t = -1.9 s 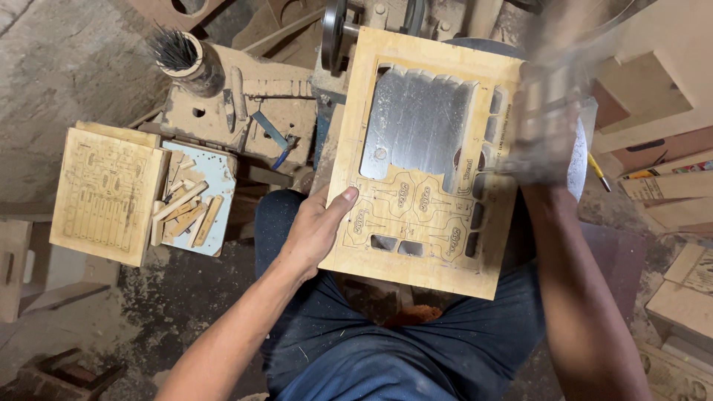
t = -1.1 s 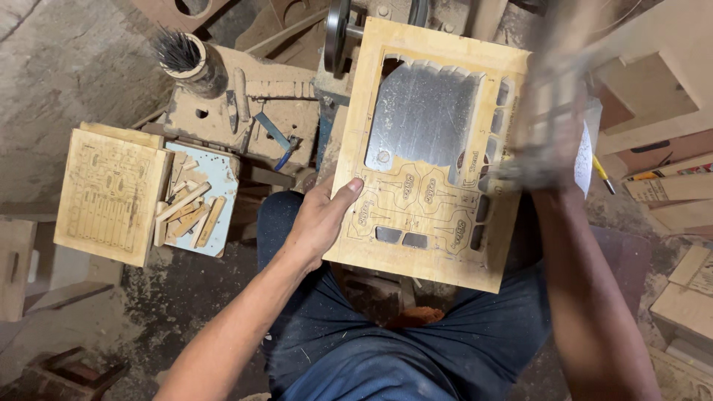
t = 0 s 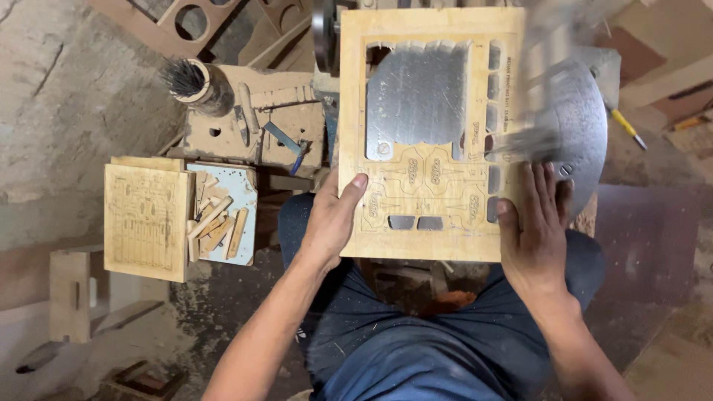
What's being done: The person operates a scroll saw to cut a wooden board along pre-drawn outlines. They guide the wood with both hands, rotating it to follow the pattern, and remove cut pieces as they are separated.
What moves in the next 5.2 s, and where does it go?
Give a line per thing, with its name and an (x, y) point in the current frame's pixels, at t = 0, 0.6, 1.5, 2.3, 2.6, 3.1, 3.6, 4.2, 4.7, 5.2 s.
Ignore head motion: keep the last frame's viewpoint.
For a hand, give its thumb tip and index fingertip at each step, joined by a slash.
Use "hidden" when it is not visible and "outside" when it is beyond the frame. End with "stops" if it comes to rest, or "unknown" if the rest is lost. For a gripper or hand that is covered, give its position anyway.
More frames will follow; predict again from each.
wooden board with printed outlines and cutouts: (430, 136) (425, 142) (429, 172) (451, 185) (448, 185) (451, 184) (455, 191) (464, 194) (472, 197) (474, 197)
left hand: (362, 177)/(363, 158) (444, 125)/(443, 75) (487, 125)/(479, 84) (478, 118)/(447, 95) (476, 117)/(445, 97) (484, 135)/(472, 77) (475, 152)/(470, 86) (473, 157)/(497, 121) (469, 159)/(483, 122) (467, 161)/(480, 121)
right hand: (503, 199)/(523, 166) (502, 194)/(517, 158) (510, 211)/(529, 179) (508, 261)/(538, 232) (511, 256)/(544, 227) (511, 255)/(545, 226) (542, 240)/(580, 215) (594, 197)/(599, 179) (599, 175)/(603, 163) (602, 168)/(612, 153)

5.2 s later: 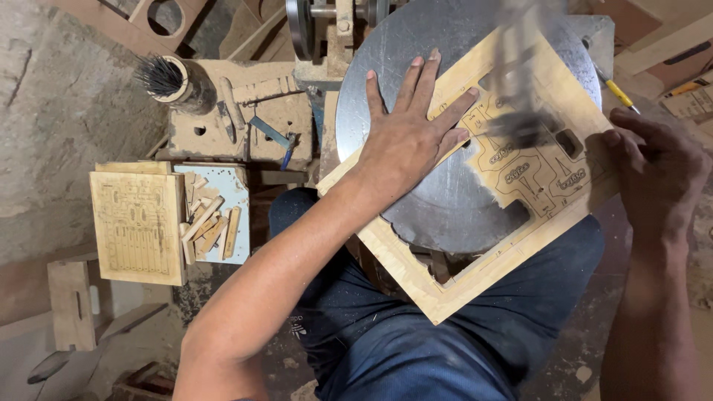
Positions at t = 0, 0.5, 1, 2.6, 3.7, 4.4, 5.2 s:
wooden board with printed outlines and cutouts: (477, 173) (472, 161) (470, 162) (450, 168) (486, 163) (513, 167) (386, 161)
left hand: (466, 135)/(477, 91) (435, 181)/(427, 114) (391, 187)/(392, 153) (364, 193)/(351, 153) (497, 135)/(498, 118) (467, 79)/(438, 71) (436, 100)/(429, 119)
right hand: (613, 131)/(623, 112) (615, 122)/(623, 103) (603, 120)/(608, 105) (681, 42)/outside (598, 1)/outside outside (512, 122)/(490, 128)

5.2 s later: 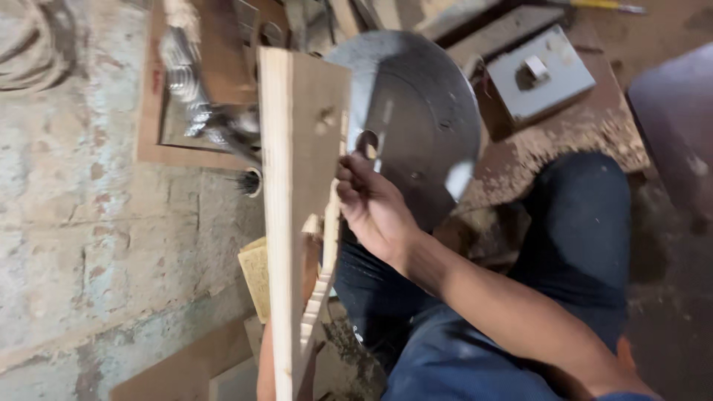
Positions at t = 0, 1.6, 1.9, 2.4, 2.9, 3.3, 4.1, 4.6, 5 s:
wooden board with printed outlines and cutouts: (303, 217) (314, 225) (327, 226) (329, 211) (330, 210) (340, 202) (333, 198) (336, 197) (330, 199)
left hand: (341, 159)/(356, 171) (329, 186)/(300, 147) (337, 185)/(335, 164) (338, 175)/(342, 153) (284, 251)/(253, 232) (282, 244)/(285, 220) (283, 239)/(290, 220) stops
right hand: (364, 157)/(348, 168) (190, 159)/(200, 134) (206, 169)/(192, 140) (246, 195)/(249, 146) outside (498, 131)/(494, 114) (388, 141)/(376, 110) (388, 139)/(387, 103) (384, 139)/(377, 105)

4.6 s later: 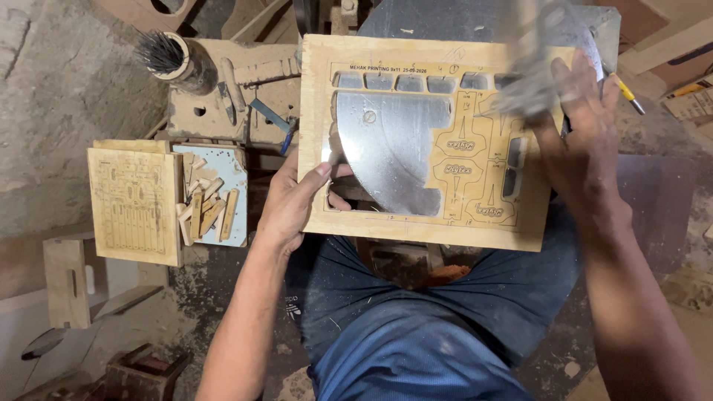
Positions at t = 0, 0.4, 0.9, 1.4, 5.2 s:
wooden board with printed outlines and cutouts: (430, 143) (427, 143) (426, 139) (425, 135) (439, 83)
left hand: (328, 165)/(331, 143) (326, 164)/(330, 144) (326, 163)/(330, 143) (325, 160)/(327, 140) (348, 13)/outside
right hand: (532, 109)/(556, 66) (543, 110)/(558, 64) (538, 109)/(536, 94) (537, 108)/(541, 82) (485, 184)/(512, 143)

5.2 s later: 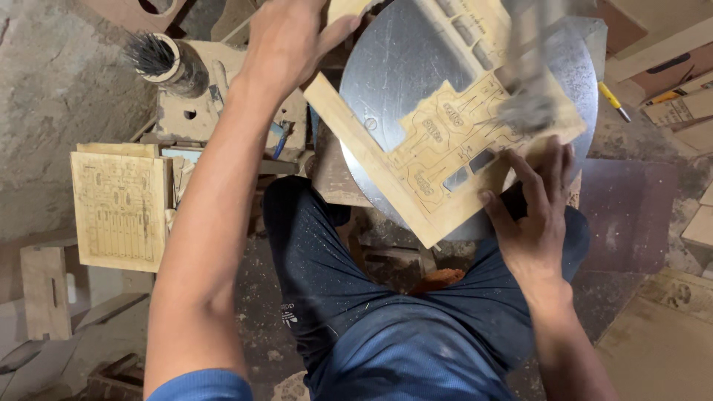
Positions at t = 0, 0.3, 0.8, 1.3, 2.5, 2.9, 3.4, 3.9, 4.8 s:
wooden board with printed outlines and cutouts: (440, 95) (429, 106) (429, 120) (424, 119) (455, 180) (452, 172) (454, 159) (449, 149) (462, 155)
left hand: (348, 23)/outside (336, 61)/(317, 26) (325, 100)/(329, 92) (319, 113)/(322, 103) (485, 91)/(469, 32) (471, 82)/(451, 26) (486, 76)/(488, 20) (503, 71)/(508, 25) (492, 91)/(501, 32)
right hand: (484, 195)/(512, 155) (507, 186)/(529, 148) (515, 171)/(539, 138) (514, 159)/(530, 134) (552, 136)/(554, 110) (544, 142)/(541, 114) (533, 158)/(546, 129) (532, 165)/(549, 134) (459, 268)/(486, 231)

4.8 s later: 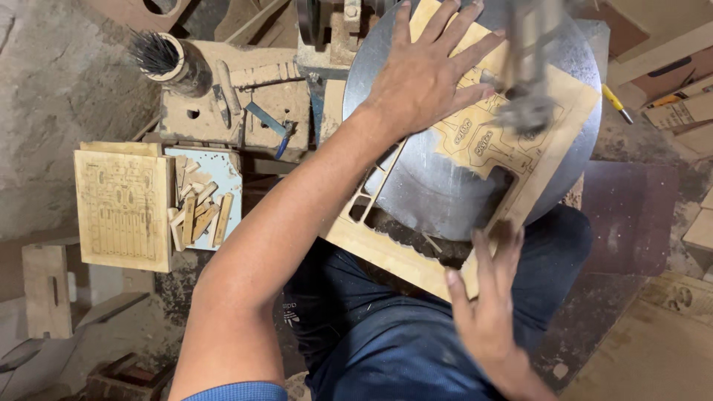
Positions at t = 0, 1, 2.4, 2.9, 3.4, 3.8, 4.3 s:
wooden board with printed outlines and cutouts: (459, 154) (467, 161) (465, 152) (467, 151) (473, 138) (473, 136) (471, 127)
left hand: (488, 90)/(495, 31) (467, 89)/(451, 29) (467, 80)/(441, 17) (455, 94)/(422, 33) (447, 107)/(408, 55) (450, 107)/(406, 52) (459, 96)/(427, 33)
right hand: (459, 266)/(485, 228) (529, 234)/(556, 204) (532, 225)/(555, 193) (564, 189)/(580, 168) (578, 156)/(590, 136) (579, 150)/(591, 127) (585, 157)/(593, 137)

